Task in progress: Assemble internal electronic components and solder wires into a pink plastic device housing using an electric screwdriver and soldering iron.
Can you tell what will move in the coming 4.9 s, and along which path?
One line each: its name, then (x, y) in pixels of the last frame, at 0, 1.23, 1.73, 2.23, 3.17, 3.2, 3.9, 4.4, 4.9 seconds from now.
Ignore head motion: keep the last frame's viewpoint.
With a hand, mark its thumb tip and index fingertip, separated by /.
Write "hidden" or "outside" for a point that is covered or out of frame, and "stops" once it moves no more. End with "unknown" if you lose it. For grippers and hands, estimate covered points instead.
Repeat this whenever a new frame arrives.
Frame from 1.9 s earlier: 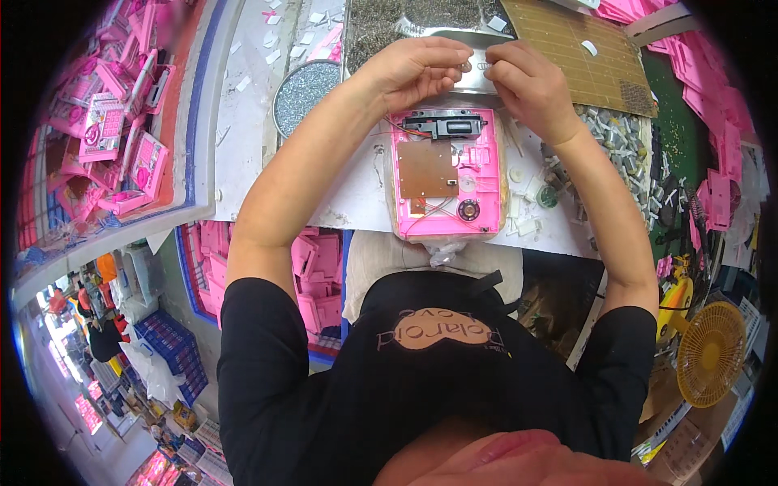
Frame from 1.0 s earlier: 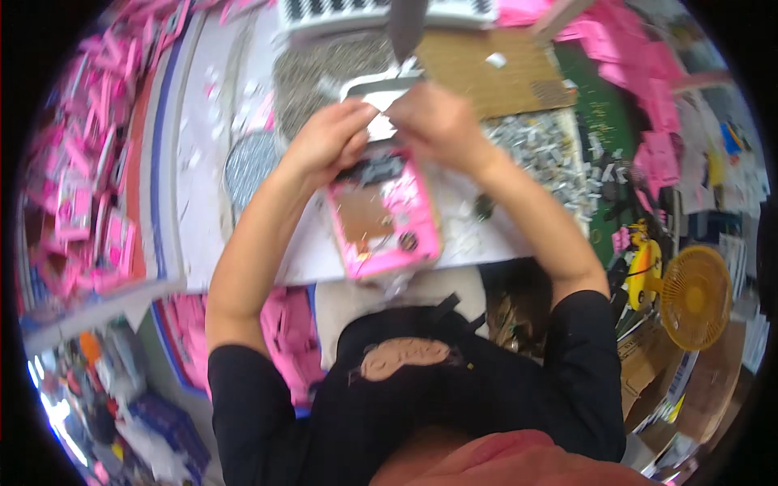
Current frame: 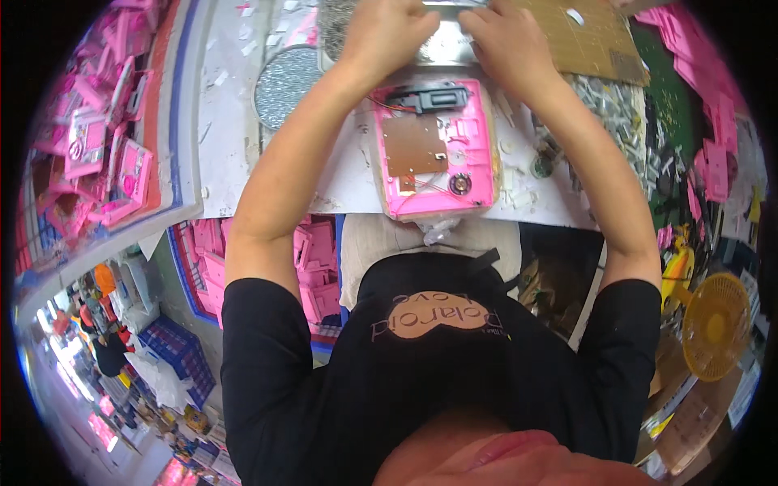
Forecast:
white plastic latch: hidden hidden hidden (515, 131) (497, 203) (498, 204) (544, 192) (472, 159) (460, 159)
small metal spring: hidden (433, 176) (432, 166) (456, 178) (483, 208) (486, 210) (464, 177) (448, 155) hidden
left hand: (424, 19)/(409, 29) (426, 183)/(432, 171) (425, 173)/(429, 161) (446, 185)/(451, 172) (473, 209)/(475, 198) (474, 211)/(476, 202) (470, 169)/(471, 161) (435, 151)/(427, 147) (444, 164)/(440, 156)
right hand: (482, 34)/(470, 22) (541, 132)/(547, 126) (539, 116)/(550, 110) (525, 129)/(518, 112) (493, 214)/(498, 191) (493, 218)/(497, 193) (547, 200)/(533, 175) (494, 165)/(485, 147) (475, 166)/(475, 151)

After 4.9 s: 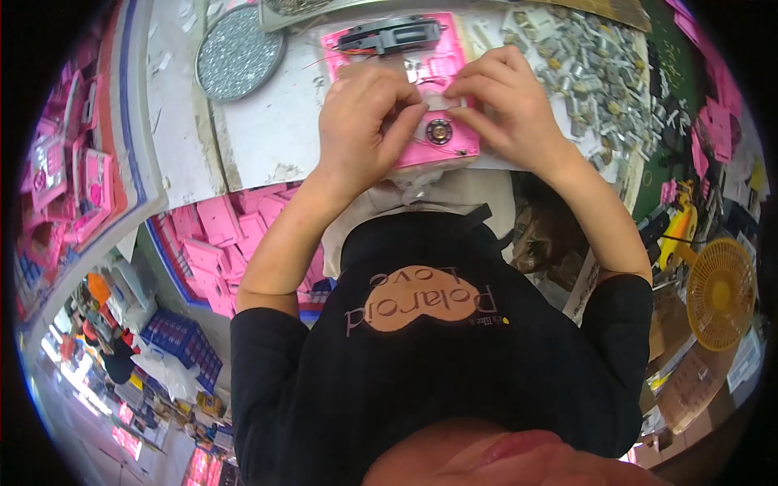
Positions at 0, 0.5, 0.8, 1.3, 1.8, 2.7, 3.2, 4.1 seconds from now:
small silver motor: hidden (516, 46) (503, 52) (582, 153) (599, 159) (582, 123) (545, 107) (480, 122)
left hand: (421, 110)/(416, 101) (436, 129)/(438, 107) (468, 85)/(453, 70) (581, 125)/(568, 106) outside outside (631, 40)/(626, 32) (463, 150)/(457, 115)
right hand: (459, 110)/(457, 93) (507, 61)/(514, 43) (509, 64)/(523, 44) (573, 174)/(583, 133) (586, 183)/(597, 135) (572, 140)/(580, 104) (553, 122)/(543, 91) (484, 148)/(467, 99)

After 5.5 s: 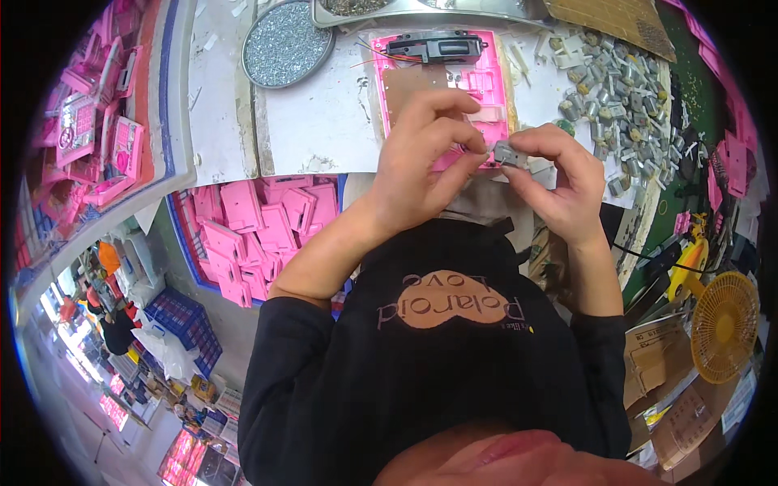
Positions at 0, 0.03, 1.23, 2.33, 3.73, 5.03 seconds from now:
small silver motor: (511, 154) (511, 155) (497, 91) (497, 77) (486, 80) hidden
small gray plastic cam: (492, 156) (493, 156) (481, 92) (481, 78) hidden hidden
yellow and purple wire pair: hidden hidden (375, 48) (375, 48) (402, 68) (417, 87)
left hand: (479, 158)/(482, 142) (481, 159)/(485, 141) (350, 51)/(339, 35) (423, 99)/(409, 81) (401, 76)/(389, 56) (409, 120)/(413, 106)
right hand: (507, 169)/(515, 143) (507, 168)/(515, 142) (507, 98)/(503, 72) (502, 91)/(500, 68) (498, 89)/(491, 69) (420, 75)/(406, 67)

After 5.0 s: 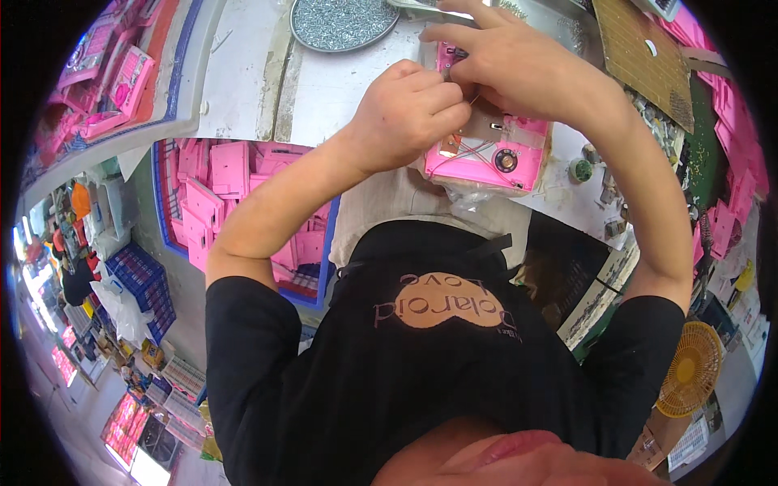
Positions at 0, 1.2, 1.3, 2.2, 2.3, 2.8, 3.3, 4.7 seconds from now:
yellow and purple wire pair: (468, 94) (457, 79) (453, 80) (489, 90) (507, 94) (518, 105) (519, 103) (523, 109)
left hand: (451, 123)/(462, 111) (456, 92)/(443, 86) (452, 89)/(438, 86) (432, 59)/(423, 42) (481, 74)/(486, 50) (514, 101)/(521, 94) (513, 103)/(518, 97) (519, 115)/(519, 105)
right hand: (477, 83)/(465, 72) (469, 84)/(471, 74) (473, 86)/(476, 75) (502, 99)/(510, 96) (518, 102)/(525, 97) (528, 114)/(536, 105) (665, 231)/(668, 226) (573, 201)/(593, 189)

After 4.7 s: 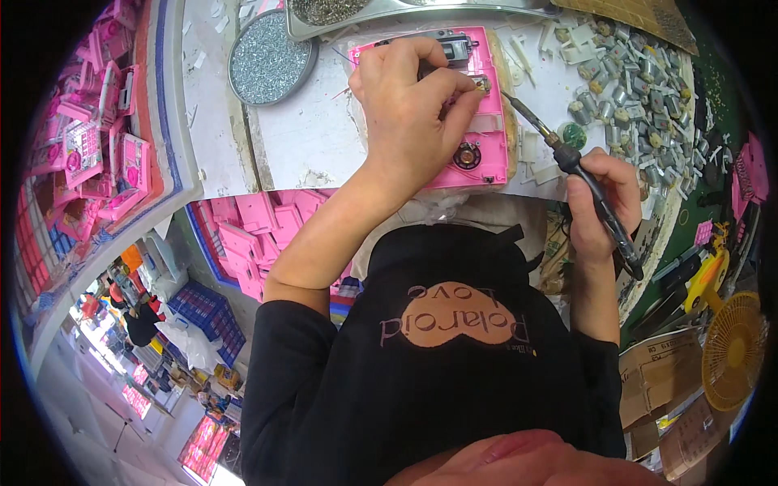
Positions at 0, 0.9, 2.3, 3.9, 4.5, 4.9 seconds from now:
black-handled soldering iron: (576, 174) (550, 175) (568, 165) (549, 158) stops
left hand: (472, 97)/(465, 87) (474, 97)/(467, 91) (458, 88)/(459, 79) stops
right hand: (565, 179)/(585, 159) (537, 179)/(555, 171) (552, 174)/(579, 157) (533, 163)/(556, 149) (538, 166)/(564, 151) (533, 167)/(556, 151)

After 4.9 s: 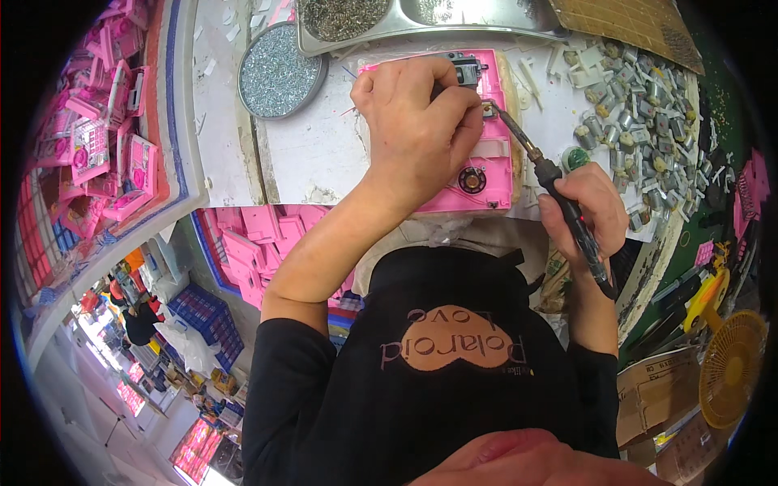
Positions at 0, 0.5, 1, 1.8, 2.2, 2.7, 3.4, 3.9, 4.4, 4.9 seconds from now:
black-handled soldering iron: (556, 186) (555, 186) (575, 180) (570, 181) (574, 183) (575, 185) (587, 180) (553, 94) (476, 64) (493, 98)
yellow and purple wire pair: (483, 103) (483, 103) (484, 104) (484, 104) (483, 103) (481, 103) (445, 106) stops
red and black wire pair: hidden hidden hidden hidden hidden hidden (399, 108) (422, 87) (431, 86) (437, 92)
left hand: (470, 112)/(472, 103) (470, 112)/(471, 103) (472, 111)/(472, 104) (471, 114)/(471, 104) (469, 114)/(471, 103) (472, 113)/(472, 106) (382, 126)/(378, 108) (422, 90)/(418, 81) (429, 97)/(429, 87) (428, 103)/(421, 96)
right hand: (537, 192)/(561, 178) (539, 192)/(563, 180) (561, 188)/(584, 167) (555, 190)/(578, 169) (559, 192)/(584, 172) (560, 195)/(584, 175) (572, 187)/(596, 169) (514, 132)/(542, 78) (440, 80)/(431, 22) (472, 109)/(464, 69)

